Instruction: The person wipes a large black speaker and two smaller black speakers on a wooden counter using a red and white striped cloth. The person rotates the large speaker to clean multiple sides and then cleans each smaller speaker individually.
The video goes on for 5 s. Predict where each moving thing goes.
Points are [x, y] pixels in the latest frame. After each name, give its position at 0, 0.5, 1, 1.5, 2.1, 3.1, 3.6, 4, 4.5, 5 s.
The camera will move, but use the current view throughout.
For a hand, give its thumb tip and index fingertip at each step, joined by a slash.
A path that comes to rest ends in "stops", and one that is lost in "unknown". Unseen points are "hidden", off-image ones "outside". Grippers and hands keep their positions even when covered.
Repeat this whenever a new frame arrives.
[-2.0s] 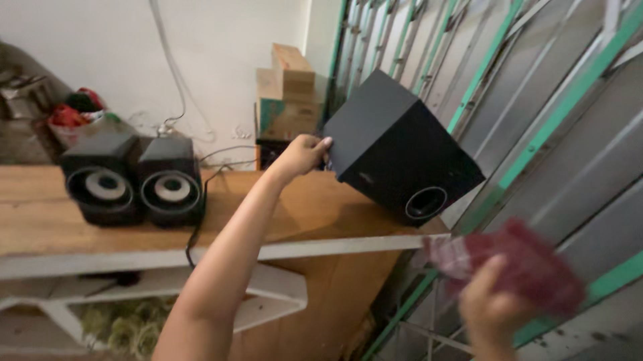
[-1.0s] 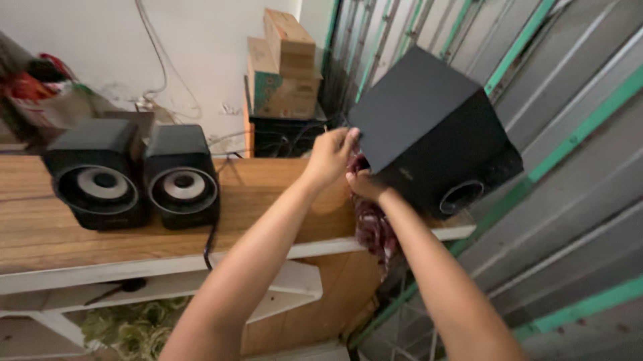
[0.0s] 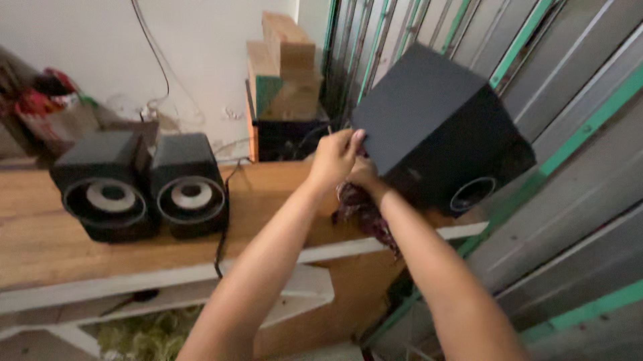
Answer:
large black speaker: [442, 130] [440, 138] [443, 134] [444, 140] [443, 140] [444, 142] [442, 142] [439, 139] [435, 143] [432, 137]
red and white striped cloth: [364, 209] [406, 278] [347, 209] [387, 247] [350, 226] [365, 228] [378, 268] [394, 243] [391, 251] [395, 224]
right hand: [335, 180]/[338, 169] [405, 280]/[395, 260] [329, 156]/[329, 146] [368, 252]/[366, 244] [327, 179]/[322, 170] [337, 165]/[342, 164] [382, 215]/[391, 228] [363, 191]/[365, 188] [367, 203]/[378, 214] [369, 195]/[374, 193]

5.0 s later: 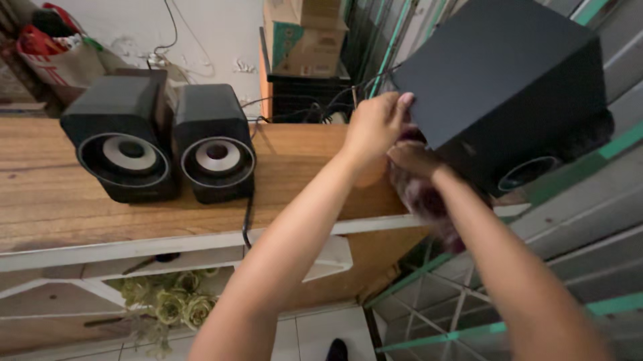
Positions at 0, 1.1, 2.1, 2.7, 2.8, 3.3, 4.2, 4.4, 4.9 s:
large black speaker: [499, 95] [513, 99] [504, 110] [501, 113] [491, 119] [484, 121] stops
red and white striped cloth: [422, 193] [376, 217] [557, 203] [548, 201] [531, 202] [506, 199] [513, 207] [531, 172] [501, 228]
left hand: [410, 97]/[401, 109] [414, 97]/[403, 110] [381, 102]/[360, 138] [368, 131]/[351, 144] [359, 141]/[348, 148] [362, 156]/[358, 139] [357, 169]/[347, 169] [368, 168]/[356, 170] [372, 164]/[359, 166]
right hand: [396, 159]/[401, 158] [345, 165]/[336, 147] [544, 173]/[551, 171] [543, 161]/[549, 166] [534, 166]/[547, 183] [528, 174]/[520, 166] [522, 164]/[504, 146] [537, 152]/[508, 125] [515, 186]/[498, 166]

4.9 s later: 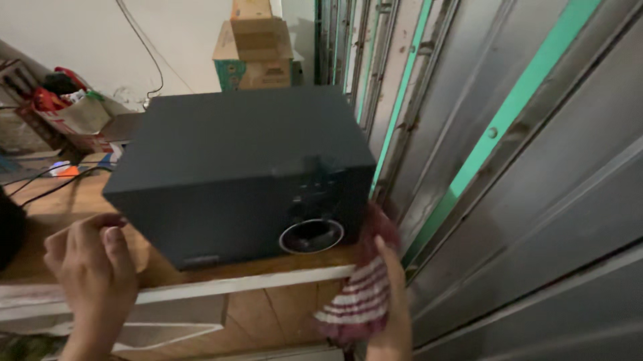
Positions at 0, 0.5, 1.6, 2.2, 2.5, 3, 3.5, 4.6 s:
large black speaker: [249, 175] [261, 169] [262, 170] [255, 174] [277, 191] stops
red and white striped cloth: [362, 286] [382, 212] [380, 255] [355, 261] [351, 288] [253, 327] [150, 308] [196, 225]
small black speaker: [10, 229] [10, 229] [10, 229] [10, 229] [10, 229] [10, 229] [10, 229] outside
left hand: [112, 232]/[117, 232] [115, 202]/[169, 184] [172, 183]/[201, 178] [169, 176]/[192, 171] [104, 189]/[141, 169] outside outside outside
right hand: [378, 235]/[370, 209] [369, 183]/[358, 159] [373, 207]/[363, 179] [371, 260]/[364, 254] [322, 282]/[331, 270] [231, 316]/[243, 298] [123, 318]/[122, 293] [160, 201]/[167, 192]

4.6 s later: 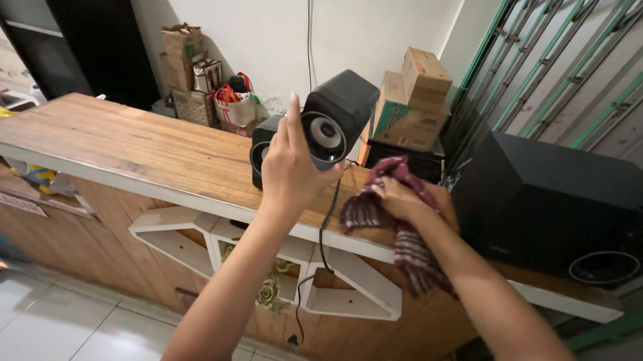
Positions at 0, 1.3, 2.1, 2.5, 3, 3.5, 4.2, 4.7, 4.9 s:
red and white striped cloth: [397, 216] [416, 208] [412, 280] [417, 235] [404, 247] [387, 235] [376, 291] [517, 357] [496, 350]
small black speaker: [337, 118] [374, 108] [401, 107] [402, 111] [392, 104] [388, 108] [394, 120] [384, 183] [388, 192]
left hand: [337, 165]/[287, 94] [361, 151]/[343, 89] [380, 150]/[357, 88] [378, 156]/[364, 98] [377, 145]/[350, 89] [377, 147]/[350, 91] [380, 159]/[358, 97] [368, 217]/[353, 156] [369, 224]/[359, 166]
right hand: [379, 188]/[380, 183] [402, 183]/[402, 180] [423, 243]/[431, 243] [387, 194]/[387, 192] [397, 221]/[397, 215] [347, 192]/[347, 188] [394, 272]/[388, 265] [537, 332]/[567, 318] [549, 340]/[576, 327]

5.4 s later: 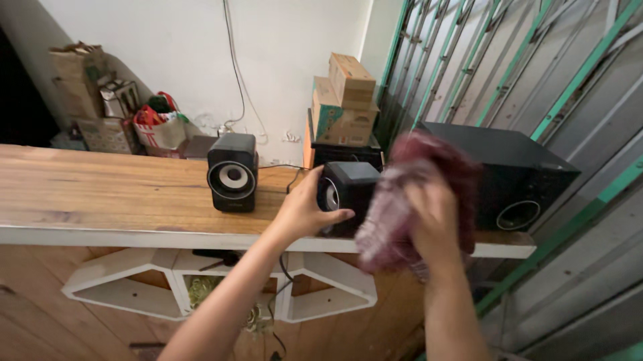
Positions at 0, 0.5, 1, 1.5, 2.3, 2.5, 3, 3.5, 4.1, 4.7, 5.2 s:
red and white striped cloth: [417, 201] [380, 200] [362, 209] [369, 213] [359, 211] [373, 212] [363, 209] [378, 216] [385, 201] [382, 217] [383, 206]
small black speaker: [349, 198] [338, 196] [328, 195] [340, 193] [329, 198] [343, 192] [330, 194] [346, 196] [332, 193] [350, 192] [348, 193]
left hand: [347, 216]/[319, 167] [331, 203]/[327, 180] [336, 217]/[325, 169] [341, 217]/[322, 174] [326, 196]/[329, 172] [346, 218]/[323, 170] [338, 206]/[328, 175] [347, 219]/[326, 170] [341, 212]/[332, 166] [354, 215]/[326, 170] [351, 215]/[332, 166]
right hand: [415, 193]/[407, 180] [335, 168]/[336, 163] [343, 166]/[349, 174] [360, 201]/[369, 180] [339, 195]/[348, 176] [369, 191]/[374, 180] [326, 177]/[336, 169] [373, 182]/[378, 171] [345, 192]/[358, 164] [394, 166]/[380, 170] [380, 178]/[383, 170]

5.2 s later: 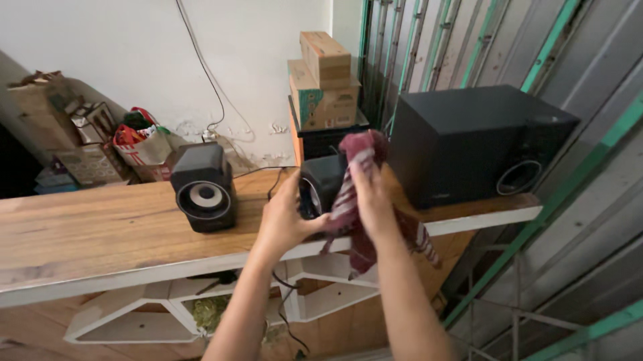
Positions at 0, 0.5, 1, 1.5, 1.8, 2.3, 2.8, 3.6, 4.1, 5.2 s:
red and white striped cloth: [367, 196] [384, 214] [377, 194] [368, 196] [365, 214] [345, 190] [351, 179] [345, 184] [364, 194] [365, 204]
small black speaker: [323, 191] [331, 184] [320, 183] [317, 186] [324, 183] [313, 191] [316, 191] [319, 195] [318, 187] [305, 177]
left hand: [331, 214]/[302, 163] [341, 211]/[297, 171] [336, 207]/[287, 167] [333, 209]/[289, 165] [334, 212]/[289, 164] [334, 213]/[288, 166] [332, 212]/[288, 166] [332, 219]/[291, 169] [333, 212]/[285, 170] [318, 193]/[275, 172]
right hand: [357, 167]/[361, 156] [361, 201]/[356, 188] [360, 189]/[350, 182] [352, 196]/[341, 185] [336, 231]/[325, 226] [296, 156]/[324, 168] [335, 168]/[335, 168] [331, 191]/[339, 162] [354, 143]/[344, 154] [326, 213]/[326, 194]

